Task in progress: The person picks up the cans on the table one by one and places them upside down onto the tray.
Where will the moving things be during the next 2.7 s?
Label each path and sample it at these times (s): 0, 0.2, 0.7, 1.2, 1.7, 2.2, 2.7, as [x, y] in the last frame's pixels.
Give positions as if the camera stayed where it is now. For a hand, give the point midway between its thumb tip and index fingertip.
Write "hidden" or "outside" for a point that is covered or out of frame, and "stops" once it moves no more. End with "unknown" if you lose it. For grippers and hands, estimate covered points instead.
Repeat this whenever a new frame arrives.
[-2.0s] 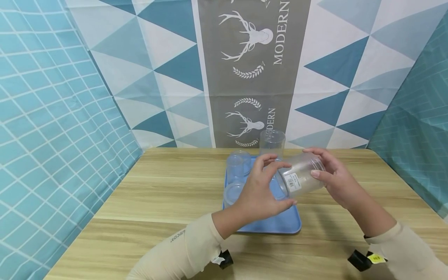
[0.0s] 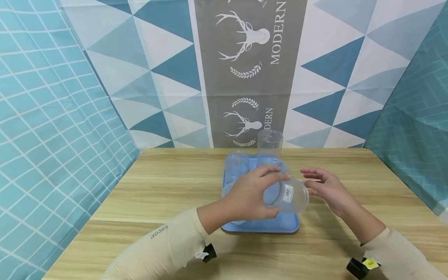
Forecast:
clear plastic can with white label: [287, 194] [285, 197] [280, 204] [277, 205] [276, 208] stops
left hand: [282, 196] [281, 196] [278, 202] [279, 205] [281, 209] [284, 210] [285, 210]
right hand: [299, 176] [295, 179] [288, 186] [285, 192] stops

